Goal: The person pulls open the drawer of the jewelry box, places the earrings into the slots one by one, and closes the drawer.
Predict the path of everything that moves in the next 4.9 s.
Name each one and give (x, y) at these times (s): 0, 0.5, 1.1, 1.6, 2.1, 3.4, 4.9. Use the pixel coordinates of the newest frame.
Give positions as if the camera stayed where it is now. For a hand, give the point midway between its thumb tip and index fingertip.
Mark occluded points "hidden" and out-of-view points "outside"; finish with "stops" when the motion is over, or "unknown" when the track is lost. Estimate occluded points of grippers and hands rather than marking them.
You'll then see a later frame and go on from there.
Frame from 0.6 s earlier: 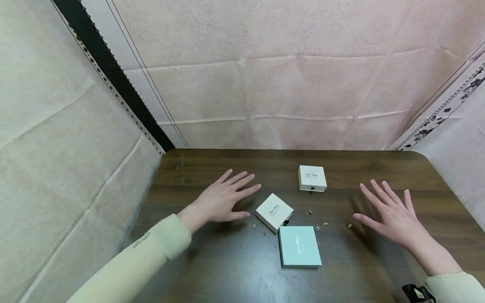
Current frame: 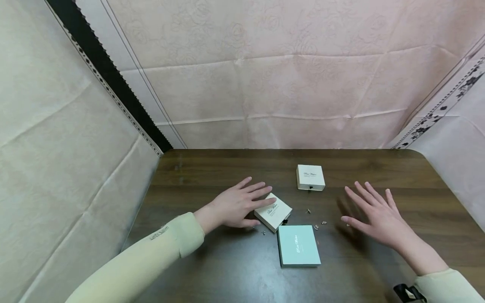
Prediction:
cream drawer-style jewelry box: (274, 212) (275, 213) (277, 212) (277, 211) (277, 211) (264, 198) (241, 188)
left hand: (266, 212) (271, 219) (274, 220) (275, 221) (275, 222) (267, 207) (248, 194)

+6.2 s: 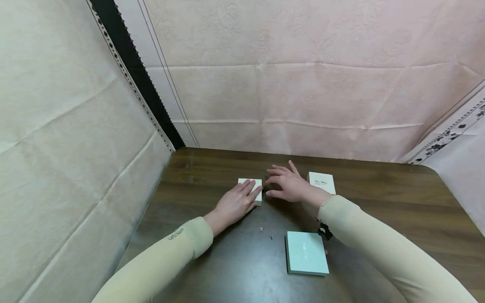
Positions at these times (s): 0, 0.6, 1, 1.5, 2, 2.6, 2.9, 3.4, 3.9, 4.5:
right hand: (265, 189) (262, 191) (262, 192) (262, 194) (263, 194) (266, 194) (268, 194) (272, 194) (275, 194) (280, 194)

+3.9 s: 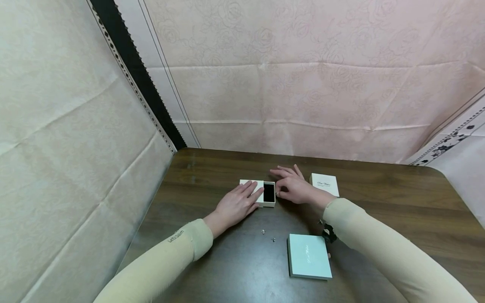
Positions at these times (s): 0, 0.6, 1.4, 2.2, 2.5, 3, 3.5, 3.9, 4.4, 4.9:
right hand: (277, 196) (282, 196) (285, 196) (287, 196) (288, 196) (289, 196) (290, 194) (288, 194) (276, 203) (271, 218)

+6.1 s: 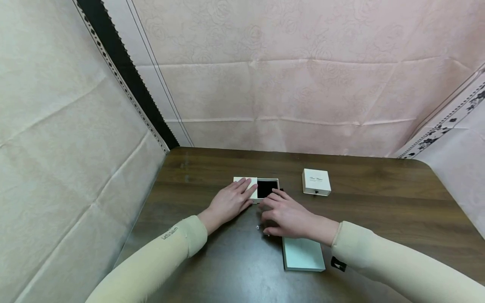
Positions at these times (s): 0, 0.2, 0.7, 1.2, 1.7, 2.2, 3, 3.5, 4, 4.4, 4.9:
small stud earring: (258, 227) (258, 227) (258, 227) (258, 230) hidden hidden hidden hidden hidden (269, 187) (266, 187)
right hand: (262, 227) (261, 227) (258, 230) (256, 231) (255, 231) (259, 230) (275, 211) (277, 201) (272, 191) (268, 188) (266, 188)

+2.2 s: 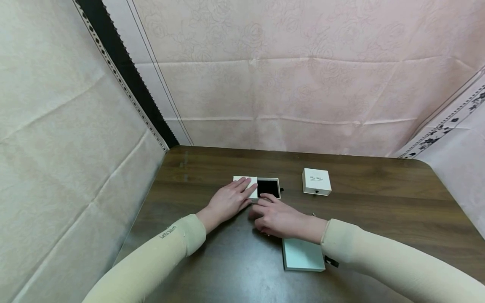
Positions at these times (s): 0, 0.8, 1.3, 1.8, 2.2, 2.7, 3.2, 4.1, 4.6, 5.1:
right hand: (258, 230) (275, 211) (277, 200) (272, 191) (268, 188) (266, 187) (264, 186) stops

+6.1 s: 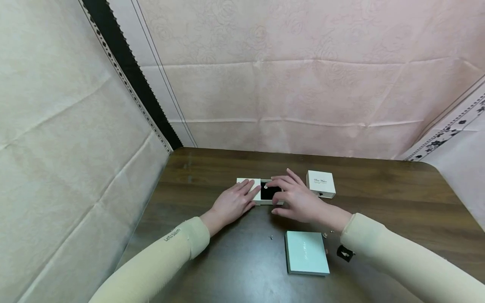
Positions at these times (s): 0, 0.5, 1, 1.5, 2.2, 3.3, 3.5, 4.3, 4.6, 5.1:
right hand: (273, 209) (274, 228) (273, 234) (270, 238) (267, 236) (266, 232) (264, 235) (265, 238) stops

